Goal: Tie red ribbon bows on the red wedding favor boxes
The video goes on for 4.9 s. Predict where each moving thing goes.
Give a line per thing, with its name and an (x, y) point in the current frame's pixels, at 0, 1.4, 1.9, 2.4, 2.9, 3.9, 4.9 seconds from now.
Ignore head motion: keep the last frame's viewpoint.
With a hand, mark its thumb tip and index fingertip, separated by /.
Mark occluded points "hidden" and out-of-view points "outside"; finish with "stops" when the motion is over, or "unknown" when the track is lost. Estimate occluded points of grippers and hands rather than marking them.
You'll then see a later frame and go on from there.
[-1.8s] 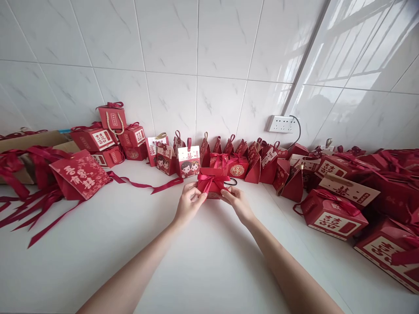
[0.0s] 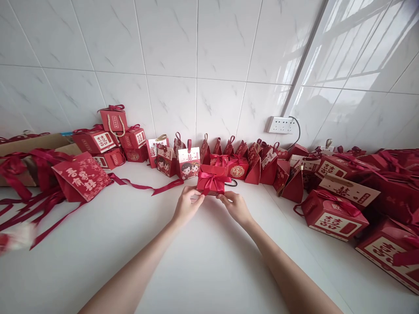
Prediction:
small red and white candy packet: hidden (178, 228) (212, 196) (216, 199) (212, 197) (218, 203) (216, 215)
left hand: (203, 196)/(202, 197) (190, 213)/(183, 212) (207, 190)/(209, 194) (208, 199)/(214, 198) (211, 199)/(211, 201) (212, 208)/(211, 220) (205, 227)/(205, 233)
right hand: (218, 194)/(216, 200) (219, 200)/(218, 206) (218, 192)/(218, 205) (224, 194)/(221, 206) (214, 199)/(215, 208) (225, 192)/(224, 217) (227, 199)/(220, 229)

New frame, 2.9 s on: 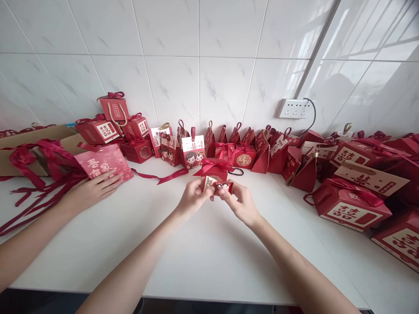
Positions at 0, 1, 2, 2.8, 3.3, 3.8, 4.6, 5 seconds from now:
small red and white candy packet: (218, 186) (224, 192) (222, 203) (223, 199) (220, 198) (218, 196) (205, 197) hidden
left hand: (217, 188)/(217, 190) (217, 196)/(216, 209) (210, 216)/(211, 222) (211, 207)/(211, 210) (211, 206)/(209, 208) (217, 188)/(219, 188) (208, 182)/(208, 186) (205, 184)/(209, 182)
right hand: (219, 187)/(221, 197) (231, 180)/(230, 205) (234, 187)/(226, 218) (222, 190)/(224, 212) unknown

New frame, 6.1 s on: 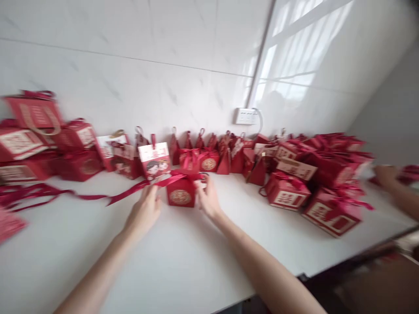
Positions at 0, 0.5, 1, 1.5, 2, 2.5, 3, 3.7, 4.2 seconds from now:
red favor box with gold emblem and ribbon bow: (181, 190) (179, 193) (178, 199) (176, 201) (179, 199) (179, 198) (179, 197) (173, 197) (179, 203)
left hand: (156, 198)/(161, 190) (158, 192)/(163, 192) (171, 196)/(164, 195) (163, 194)/(153, 204) (164, 197)/(158, 208) (165, 196)/(157, 208) stops
right hand: (196, 181)/(198, 179) (192, 190)/(191, 180) (187, 190)/(194, 187) (188, 191)/(193, 192) (196, 184)/(199, 196) (195, 182)/(200, 196) (195, 183)/(199, 197) (206, 175)/(205, 184) (193, 186)/(198, 200)

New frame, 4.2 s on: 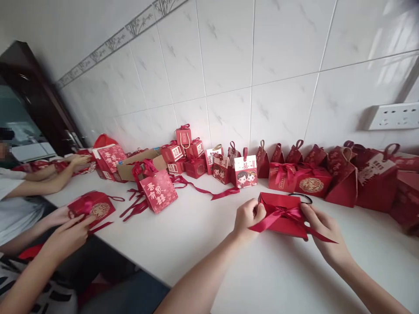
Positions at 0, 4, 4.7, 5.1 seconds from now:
red favor box with gold emblem and ribbon bow: (283, 215) (266, 220) (280, 209) (283, 212)
right hand: (297, 202)/(300, 220) (291, 203)/(285, 218) (301, 199)/(299, 214) (315, 208)/(317, 230)

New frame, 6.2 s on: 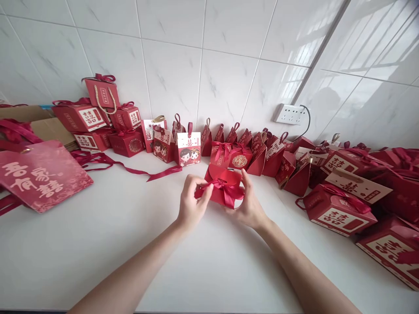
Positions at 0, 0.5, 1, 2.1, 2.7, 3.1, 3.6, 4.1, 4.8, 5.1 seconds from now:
red favor box with gold emblem and ribbon bow: (222, 186) (228, 191) (229, 192) (243, 179) (222, 190) (222, 185) (223, 185) (225, 186) stops
left hand: (211, 186)/(208, 190) (229, 209)/(234, 214) (233, 214)/(232, 213) (227, 205)/(224, 176) (187, 171)/(200, 172) (192, 173)/(202, 174) (211, 179)/(207, 185) (219, 191)/(213, 184) (221, 200)/(226, 200) (222, 201)/(228, 202)
right hand: (221, 203)/(244, 169) (226, 210)/(260, 177) (227, 212)/(259, 178) (248, 179)/(230, 177) (241, 181)/(224, 184) (221, 208)/(236, 177) (225, 205)/(235, 177) (225, 204)/(234, 176) (224, 207)/(240, 179) (224, 207)/(241, 181)

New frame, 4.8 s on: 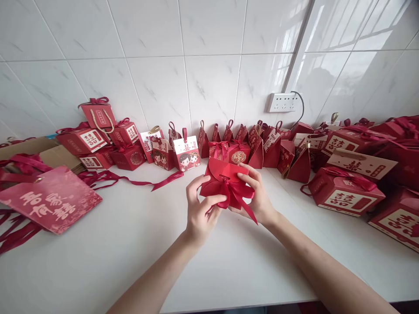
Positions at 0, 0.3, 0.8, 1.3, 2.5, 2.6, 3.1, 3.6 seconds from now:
left hand: (220, 198)/(224, 198) (222, 200)/(226, 199) (210, 196)/(217, 195) (213, 199)/(223, 200) (213, 200)/(224, 202) (213, 200)/(225, 202) (214, 201)/(225, 201) (199, 185)/(201, 182)
right hand: (225, 205)/(236, 176) (226, 205)/(237, 177) (225, 205)/(238, 177) (226, 206)/(238, 177) (226, 209)/(240, 179) (226, 209)/(240, 180) (226, 209)/(239, 180) (240, 179)/(235, 171)

